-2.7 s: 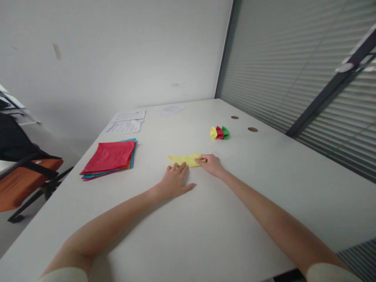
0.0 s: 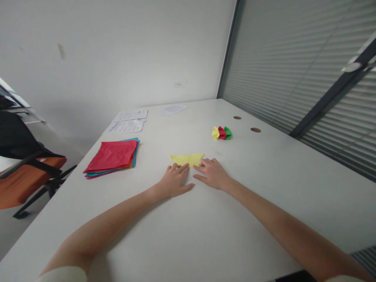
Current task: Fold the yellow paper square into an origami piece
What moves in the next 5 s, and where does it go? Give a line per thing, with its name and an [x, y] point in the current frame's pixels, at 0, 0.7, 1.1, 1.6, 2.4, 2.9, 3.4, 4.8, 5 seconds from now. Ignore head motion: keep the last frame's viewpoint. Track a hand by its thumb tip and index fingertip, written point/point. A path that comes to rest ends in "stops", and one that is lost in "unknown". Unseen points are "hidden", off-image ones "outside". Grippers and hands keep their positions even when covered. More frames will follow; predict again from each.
left hand: [194, 185]/[192, 168] [194, 184]/[188, 171] [191, 182]/[188, 167] [189, 181]/[185, 172] [190, 182]/[184, 170] [187, 180]/[184, 168] [183, 176]/[177, 172] [186, 178]/[181, 164] [186, 178]/[180, 166]
right hand: [193, 176]/[194, 168] [191, 178]/[190, 166] [195, 177]/[194, 163] [200, 174]/[197, 167] [195, 181]/[193, 167] [199, 179]/[196, 165] [202, 174]/[199, 167] stops

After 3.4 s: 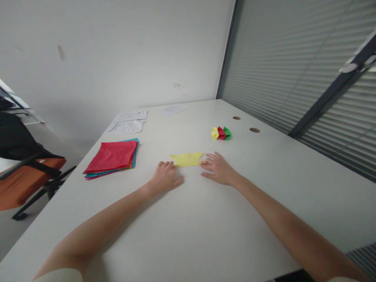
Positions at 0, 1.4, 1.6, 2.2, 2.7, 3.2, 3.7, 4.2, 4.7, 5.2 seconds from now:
left hand: [182, 176]/[176, 172] [185, 178]/[180, 165] [185, 178]/[179, 166] [185, 176]/[179, 165] [191, 182]/[190, 167] [190, 180]/[191, 168] [190, 181]/[192, 169] [190, 182]/[193, 173] stops
right hand: [201, 174]/[199, 167] [201, 175]/[198, 165] [202, 175]/[199, 164] [205, 170]/[201, 164] [197, 172]/[195, 167] [196, 172]/[195, 171] [194, 170]/[193, 172] [193, 169]/[193, 170] [194, 168]/[195, 168] [195, 169]/[196, 170]

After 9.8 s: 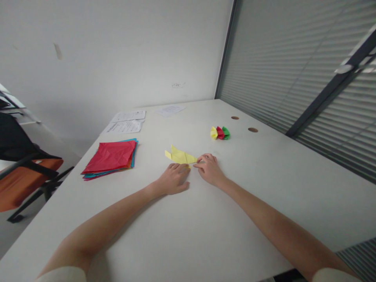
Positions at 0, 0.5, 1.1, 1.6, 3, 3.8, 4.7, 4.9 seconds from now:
folded yellow paper: [182, 158] [178, 162] [179, 162] [179, 162] [178, 162] [178, 162] [172, 166] [172, 166]
left hand: [188, 184]/[191, 171] [189, 184]/[191, 172] [189, 185]/[191, 174] [189, 184]/[192, 174] [187, 182]/[190, 174] [187, 182]/[190, 175] [184, 170]/[185, 171] [183, 169]/[184, 171]
right hand: [198, 167]/[191, 168] [193, 166]/[193, 164] [193, 165]/[193, 165] [194, 165]/[193, 166] [193, 174]/[190, 174] [193, 170]/[194, 171] [187, 170]/[187, 171] [188, 170]/[189, 172]

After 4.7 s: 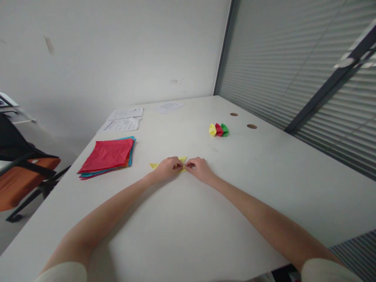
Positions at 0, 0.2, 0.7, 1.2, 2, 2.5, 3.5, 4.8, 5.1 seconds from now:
left hand: [182, 167]/[183, 169] [182, 167]/[182, 168] [181, 167]/[183, 168] [182, 170]/[184, 170] [179, 170]/[182, 172] [178, 170]/[184, 170] [178, 171]/[185, 168] [179, 174]/[185, 172] [179, 175]/[185, 171]
right hand: [185, 168]/[185, 169] [186, 167]/[187, 169] [187, 168]/[187, 170] [188, 170]/[186, 173] [187, 176]/[184, 171] [186, 177]/[185, 170] [187, 176]/[184, 170] [190, 168]/[186, 167] [190, 173]/[183, 168]

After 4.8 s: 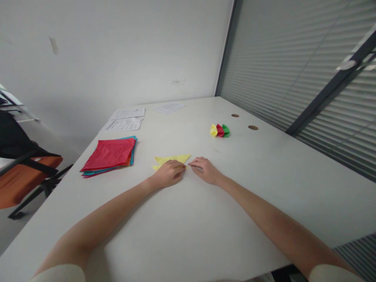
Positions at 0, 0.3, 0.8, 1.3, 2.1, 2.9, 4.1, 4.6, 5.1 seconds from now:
folded yellow paper: [172, 160] [172, 160] [172, 160] [188, 154] [191, 156] [184, 157] [179, 159] stops
left hand: [181, 174]/[186, 172] [181, 174]/[186, 171] [181, 175]/[187, 171] [180, 171]/[185, 161] [183, 174]/[186, 167] [184, 174]/[182, 175] [185, 180]/[189, 173] stops
right hand: [192, 168]/[187, 167] [192, 173]/[184, 168] [195, 170]/[190, 169] [205, 161]/[201, 160] [208, 156]/[204, 153] [188, 172]/[187, 171] [190, 167]/[191, 167] stops

